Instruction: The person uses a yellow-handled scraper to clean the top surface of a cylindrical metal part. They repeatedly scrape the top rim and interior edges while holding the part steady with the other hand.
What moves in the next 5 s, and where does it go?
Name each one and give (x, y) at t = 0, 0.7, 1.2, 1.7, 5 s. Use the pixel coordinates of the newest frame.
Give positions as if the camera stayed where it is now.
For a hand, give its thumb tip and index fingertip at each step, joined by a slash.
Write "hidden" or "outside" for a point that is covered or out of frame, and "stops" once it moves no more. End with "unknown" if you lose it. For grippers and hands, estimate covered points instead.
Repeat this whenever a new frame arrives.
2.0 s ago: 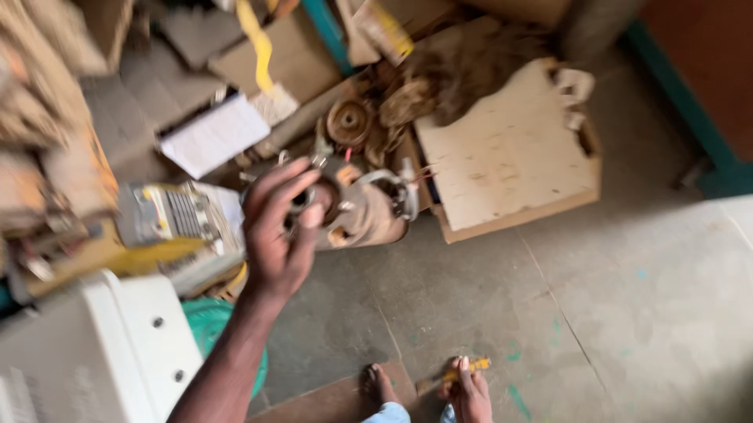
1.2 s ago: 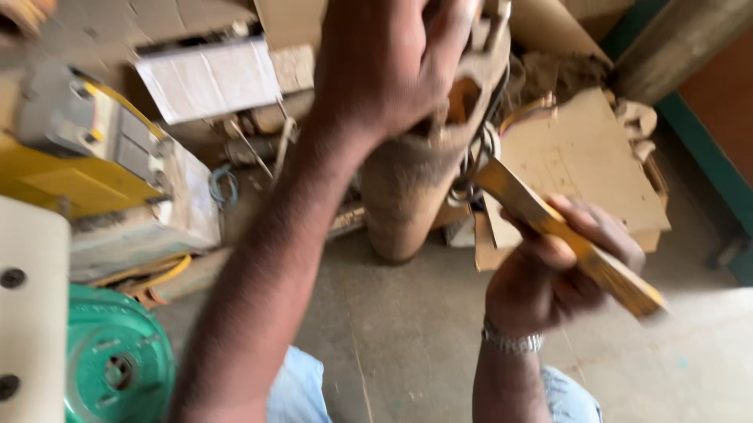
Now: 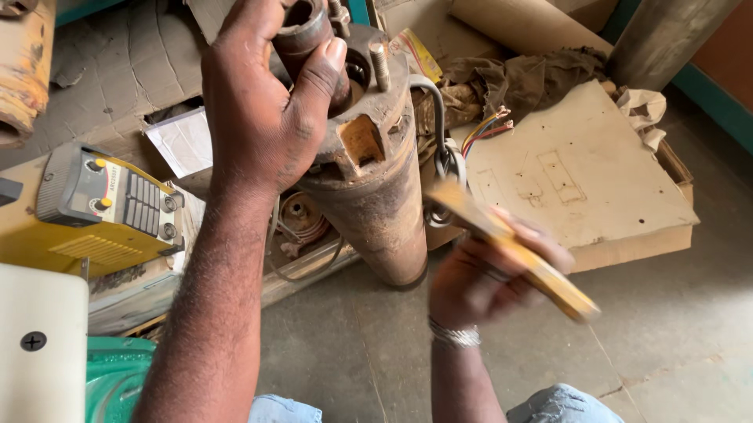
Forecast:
yellow metal scraper chisel: (513, 250) (511, 212) (494, 179) (500, 156) (449, 253)
rusty cylindrical pump motor: (367, 179) (370, 168) (394, 161) (388, 169) hidden
left hand: (332, 45)/(320, 15) (343, 47)/outside (352, 58)/outside (343, 56)/outside unknown
right hand: (480, 229)/(501, 214) (500, 209)/(507, 183) (516, 188)/(508, 170) (520, 159)/(511, 147) (456, 266)/(480, 237)

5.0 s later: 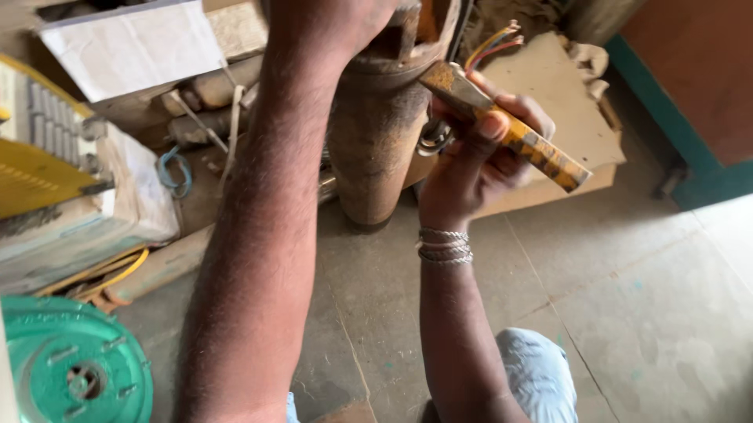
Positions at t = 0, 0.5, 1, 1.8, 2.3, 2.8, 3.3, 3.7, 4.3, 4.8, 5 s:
yellow metal scraper chisel: (506, 127) (539, 103) (558, 63) (577, 60) (562, 57) (559, 42) (538, 63) (581, 57) (548, 13) (537, 18) (573, 45)
rusty cylindrical pump motor: hidden hidden hidden (453, 58) (441, 59) (430, 64) (404, 71) (401, 76) (432, 47) (433, 43) (440, 48)
right hand: (522, 132)/(533, 113) (551, 118)/(552, 90) (575, 65)/(557, 47) (583, 51)/(564, 34) (575, 58)/(564, 36) (588, 46)/(575, 27) (551, 68)/(551, 49) (560, 43)/(553, 29) (553, 16)/(562, 6) (551, 12)/(555, 13) (555, 18)/(557, 15)

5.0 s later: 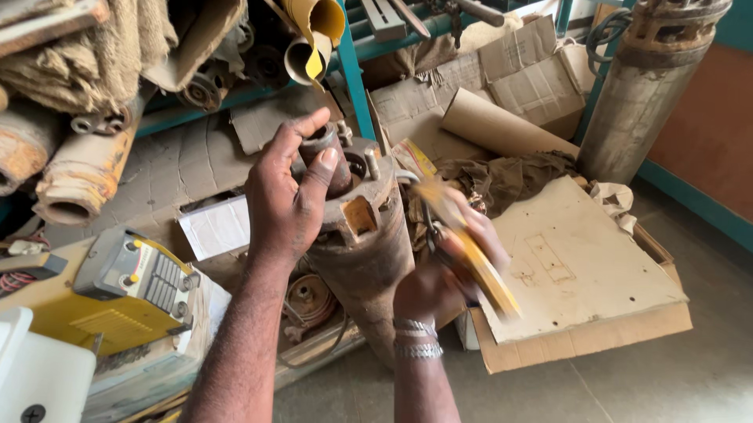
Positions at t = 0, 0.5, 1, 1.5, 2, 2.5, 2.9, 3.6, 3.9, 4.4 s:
yellow metal scraper chisel: (467, 247) (470, 242) (446, 233) (441, 222) (442, 217) (441, 220) (477, 253) (466, 237) (456, 228) (440, 218)
rusty cylindrical pump motor: (362, 256) (365, 258) (355, 272) (342, 273) (350, 266) (351, 268) (353, 276) (371, 256) (371, 251) (364, 250)
right hand: (441, 233)/(455, 224) (450, 223)/(466, 214) (437, 221)/(453, 218) (438, 222)/(456, 208) (425, 217)/(443, 205) (417, 210)/(431, 204) (433, 214)/(448, 205) (423, 214)/(437, 206) (440, 211)/(459, 204) (426, 203)/(446, 197)

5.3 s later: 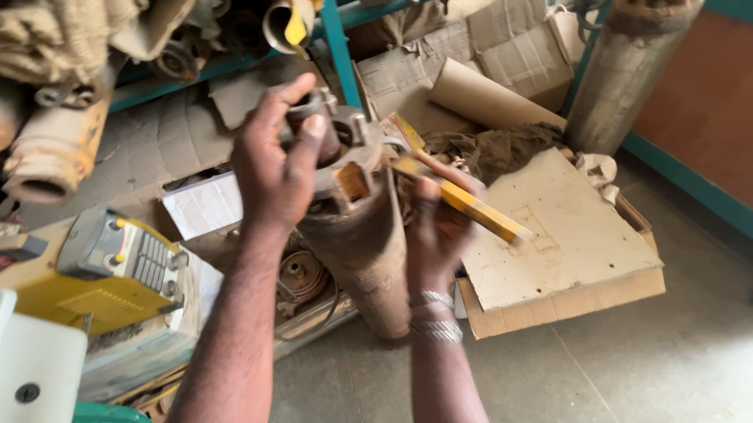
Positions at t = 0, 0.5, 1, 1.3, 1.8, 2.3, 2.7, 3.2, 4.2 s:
yellow metal scraper chisel: (461, 201) (443, 330) (445, 333) (446, 307) (459, 275) (484, 214) (445, 202) (439, 198) (473, 235)
rusty cylindrical pump motor: (355, 233) (318, 269) (327, 259) (341, 257) (365, 251) (387, 242) (376, 234) (375, 230) (385, 227)
left hand: (319, 115)/(310, 79) (318, 153)/(311, 92) (329, 153)/(306, 95) (339, 146)/(307, 94) (382, 118)/(326, 110) (363, 108)/(366, 109) (360, 114)/(365, 113) (357, 111)/(350, 86) (365, 111)/(358, 91)
right hand: (419, 183)/(430, 171) (438, 331)/(433, 315) (442, 335)/(435, 321) (443, 309)/(439, 295) (446, 273)/(481, 259) (472, 211)/(572, 199) (458, 192)/(535, 178) (454, 191)/(528, 176) (440, 217)/(504, 236)

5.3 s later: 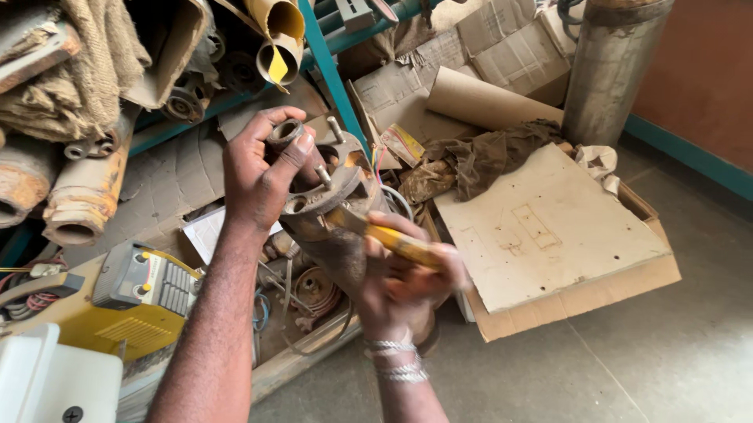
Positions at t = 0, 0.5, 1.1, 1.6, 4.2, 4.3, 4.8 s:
yellow metal scraper chisel: (391, 240) (398, 236) (392, 248) (391, 247) (364, 268) (361, 270) (385, 290)
rusty cylindrical pump motor: (344, 242) (342, 238) (339, 243) (341, 240) (319, 279) (315, 273) (311, 278)
left hand: (308, 138)/(306, 123) (309, 138)/(307, 121) (307, 139)/(304, 120) (306, 138)/(303, 118) (281, 145)/(294, 174) (281, 147)/(295, 178) (275, 144)/(286, 183)
right hand: (386, 240)/(424, 231) (385, 234)/(420, 225) (373, 254)/(412, 251) (380, 247)/(432, 263) (353, 269)/(423, 262) (362, 275)/(442, 273) (364, 289)/(426, 285)

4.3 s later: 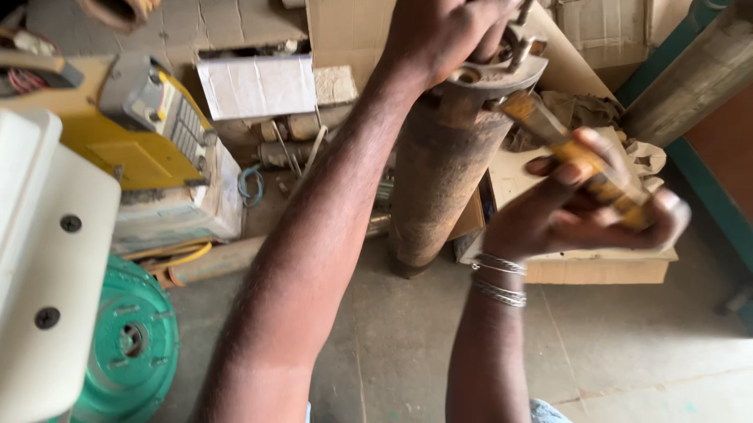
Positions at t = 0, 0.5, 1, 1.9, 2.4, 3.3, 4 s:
yellow metal scraper chisel: (576, 160) (604, 188) (566, 222) (529, 219) (534, 209) (533, 197) (576, 228)
rusty cylindrical pump motor: (447, 153) (455, 155) (461, 155) (453, 154) (449, 152) (454, 154) (464, 158)
left hand: outside/(483, 34) outside/(487, 34) outside outside/(488, 31) outside/(485, 33) outside/(498, 4) outside
right hand: (598, 163)/(690, 190) (589, 179)/(658, 197) (554, 222)/(586, 223) (512, 206)/(548, 206) (516, 203)/(549, 195) (532, 209)/(565, 199) (563, 232)/(594, 217)

